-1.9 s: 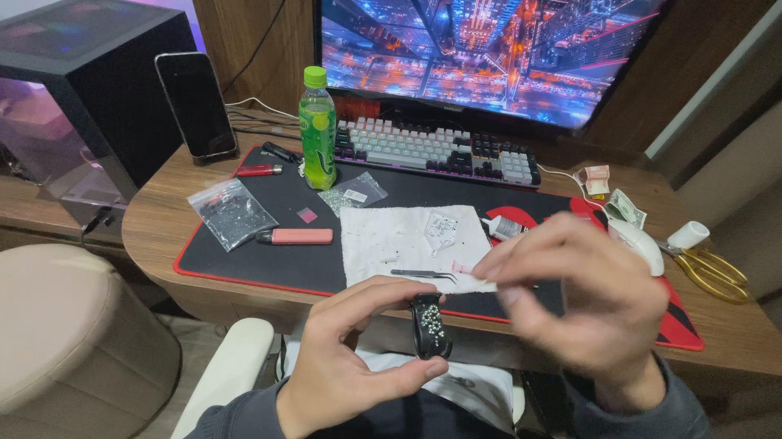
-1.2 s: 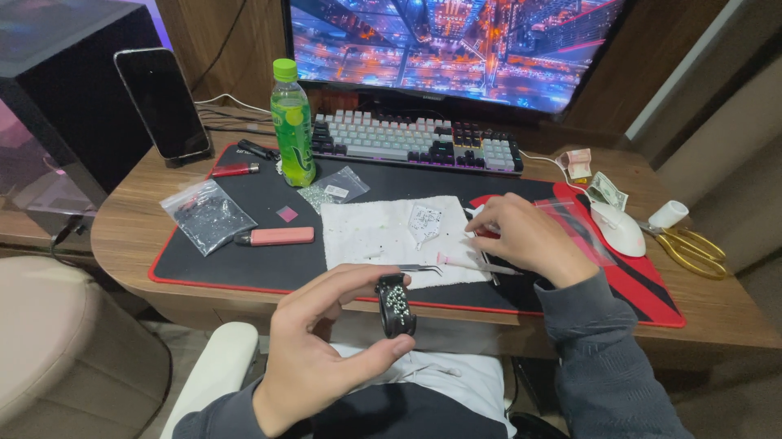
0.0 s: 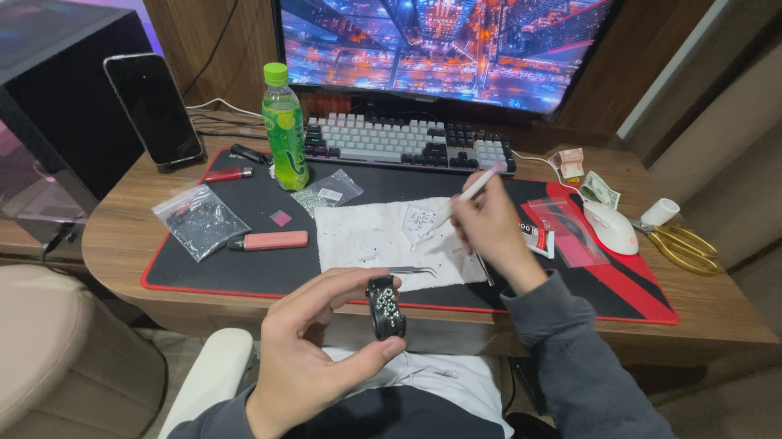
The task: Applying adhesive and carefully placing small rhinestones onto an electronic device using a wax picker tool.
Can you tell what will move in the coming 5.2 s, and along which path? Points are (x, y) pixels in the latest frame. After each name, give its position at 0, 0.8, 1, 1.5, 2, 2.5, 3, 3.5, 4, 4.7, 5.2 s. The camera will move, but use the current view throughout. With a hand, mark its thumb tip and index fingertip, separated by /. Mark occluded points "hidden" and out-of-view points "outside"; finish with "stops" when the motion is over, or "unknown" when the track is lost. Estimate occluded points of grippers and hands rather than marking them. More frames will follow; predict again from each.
black device with rhinestones: (386, 309) (386, 309) (386, 309) (387, 311) (389, 306) (471, 254) (484, 291) (479, 295) stops
white picker pen with pink end: (457, 205) (451, 206) (449, 205) (447, 207) (477, 189) hidden (738, 300) (720, 306) (703, 313) stops
left hand: (401, 338)/(386, 276) (402, 338)/(386, 276) (402, 340)/(386, 275) (403, 342)/(388, 277) (405, 335)/(389, 275) (485, 289)/(474, 216) (502, 325)/(490, 248) (501, 337)/(483, 258) stops
right hand: (455, 201)/(465, 190) (433, 210)/(432, 220) (431, 212)/(430, 223) (430, 213)/(431, 223) (459, 190)/(454, 195) (577, 213)/(564, 202) (551, 265)/(542, 272) (518, 268)/(516, 276) (511, 272)/(510, 278) stops

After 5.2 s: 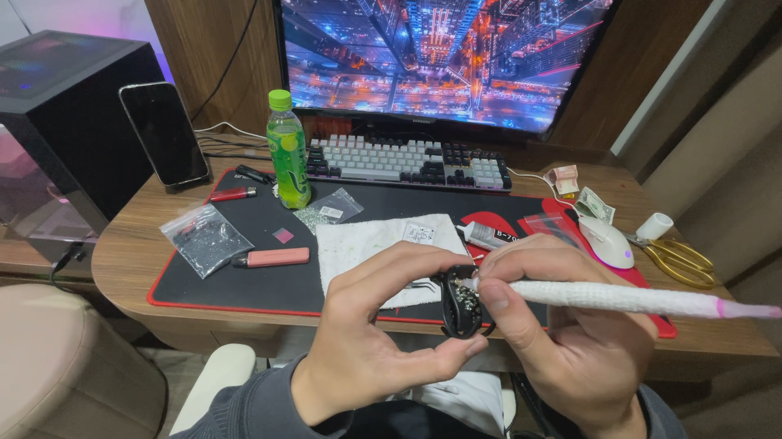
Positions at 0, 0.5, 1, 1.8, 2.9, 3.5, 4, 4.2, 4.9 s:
black device with rhinestones: (462, 302) (462, 303) (464, 305) (395, 241) (406, 250) (409, 252) (425, 258) (435, 271) (449, 291)
white picker pen with pink end: (623, 299) (617, 297) (629, 287) (484, 192) (446, 213) (475, 195) (554, 195) (567, 210) (579, 233)
left hand: (484, 337)/(467, 267) (485, 337)/(466, 267) (480, 348)/(468, 266) (411, 279)/(382, 209) (421, 287)/(391, 215) (424, 287)/(395, 219) (444, 291)/(418, 227) (455, 303)/(432, 239) (470, 327)/(449, 257)
right hand: (490, 279)/(491, 288) (489, 278)/(489, 285) (516, 273)/(517, 283) (448, 201)/(448, 206) (426, 225)/(418, 229) (442, 204)/(441, 207) (510, 202)/(505, 225) (510, 220)/(500, 238) (485, 244)/(487, 251)

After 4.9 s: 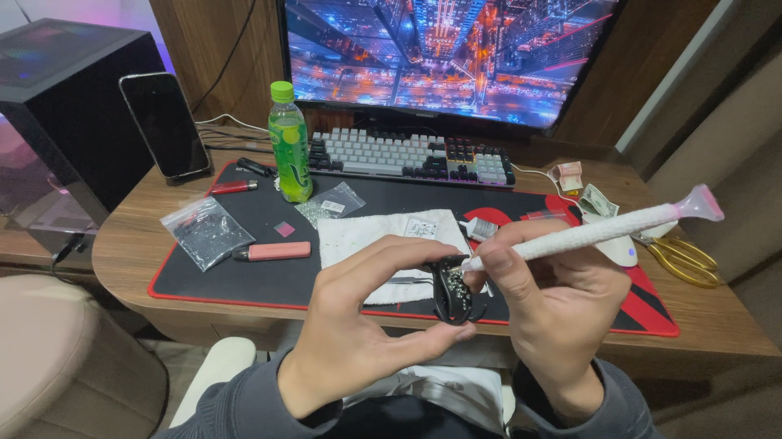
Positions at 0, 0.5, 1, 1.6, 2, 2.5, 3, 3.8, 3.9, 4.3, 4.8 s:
white picker pen with pink end: (586, 234) (590, 252) (594, 264) (590, 265) (595, 258) (599, 251) (594, 255) (594, 258) (596, 255) (615, 246) (569, 173)
right hand: (490, 243)/(491, 250) (488, 251)/(491, 257) (479, 253)/(485, 265) (473, 257)/(486, 264) (487, 249)/(487, 263) (491, 248)/(493, 259) (485, 253)/(489, 265) (486, 254)/(490, 265) (490, 255)/(492, 266) (509, 244)/(510, 256) (510, 177)/(498, 188)

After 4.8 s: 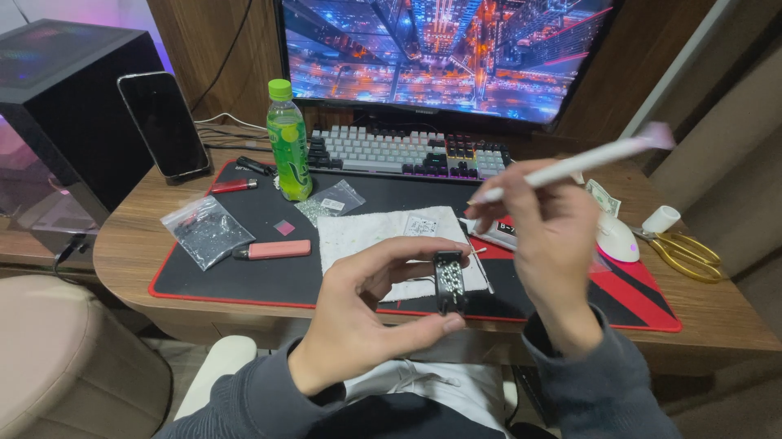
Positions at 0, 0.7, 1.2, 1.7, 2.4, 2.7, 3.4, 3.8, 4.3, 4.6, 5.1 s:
black device with rhinestones: (450, 282) (444, 276) (489, 259) (526, 298) (500, 272) (499, 271) (498, 273) (499, 274) (502, 278) stops
white picker pen with pink end: (568, 168) (542, 157) (663, 221) (694, 286) (664, 253) (662, 252) (658, 252) (657, 253) (661, 254) (661, 253) (669, 243)
left hand: (459, 321)/(456, 251) (453, 312)/(446, 249) (501, 304)/(494, 220) (545, 352)/(527, 248) (519, 315)/(501, 232) (517, 315)/(501, 233) (517, 315)/(501, 233) (518, 317)/(501, 234) (521, 320)/(503, 236) stops
right hand: (509, 173)/(497, 184) (516, 157)/(486, 181) (597, 222)/(580, 210) (612, 273)/(596, 263) (552, 234)/(547, 242) (551, 233)/(544, 241) (550, 232)/(542, 242) (551, 235)/(543, 245) (559, 238)/(550, 247) (554, 237)/(547, 248) (581, 239)/(568, 241)

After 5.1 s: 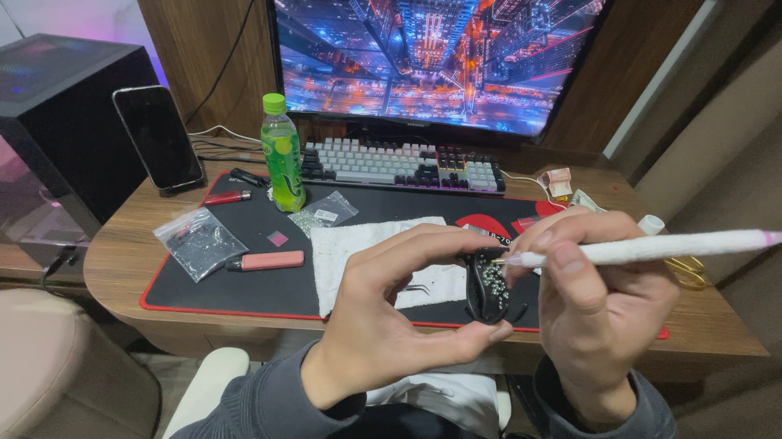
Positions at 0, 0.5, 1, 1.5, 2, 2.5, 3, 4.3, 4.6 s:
black device with rhinestones: (489, 287) (491, 285) (439, 289) (386, 300) (387, 296) (383, 295) (382, 292) (386, 299) (385, 301)
white picker pen with pink end: (641, 249) (665, 243) (555, 185) (465, 209) (439, 235) (439, 255) stops
left hand: (506, 330)/(490, 244) (499, 332)/(488, 239) (445, 320)/(438, 270) (391, 321)/(385, 284) (390, 318)/(381, 280) (390, 314)/(379, 274) (385, 315)/(367, 262) (388, 321)/(383, 273) (386, 320)/(383, 274)
right hand: (560, 246)/(549, 248) (590, 244)/(571, 248) (519, 183)/(513, 194) (425, 221)/(422, 230) (402, 241)/(390, 241) (393, 276)/(387, 254) (398, 279)/(392, 252) (398, 283)/(393, 257) (396, 287)/(391, 260)

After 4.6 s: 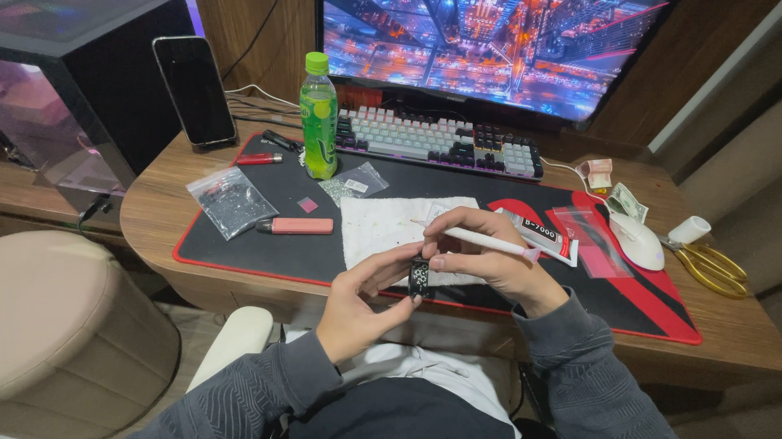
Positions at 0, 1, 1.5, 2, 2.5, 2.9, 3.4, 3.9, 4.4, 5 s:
white picker pen with pink end: (481, 239) (477, 239) (474, 239) (474, 238) (479, 230) (513, 196) (533, 251) (494, 272) (501, 271) (527, 316)
left hand: (419, 297)/(420, 250) (424, 299)/(417, 252) (423, 300)/(415, 254) (423, 302)/(413, 252) (420, 297)/(409, 252) (417, 294)/(408, 246) (417, 293)/(411, 250) (422, 299)/(412, 253) (426, 304)/(418, 260) (427, 311)/(427, 273)
right hand: (430, 265)/(428, 237) (425, 263)/(422, 233) (424, 261)/(422, 233) (422, 258)/(420, 233) (442, 226)/(430, 202) (479, 203)/(465, 206) (498, 234)/(495, 226) (499, 254)/(487, 237) (518, 242)/(513, 229) (523, 290)/(522, 285)

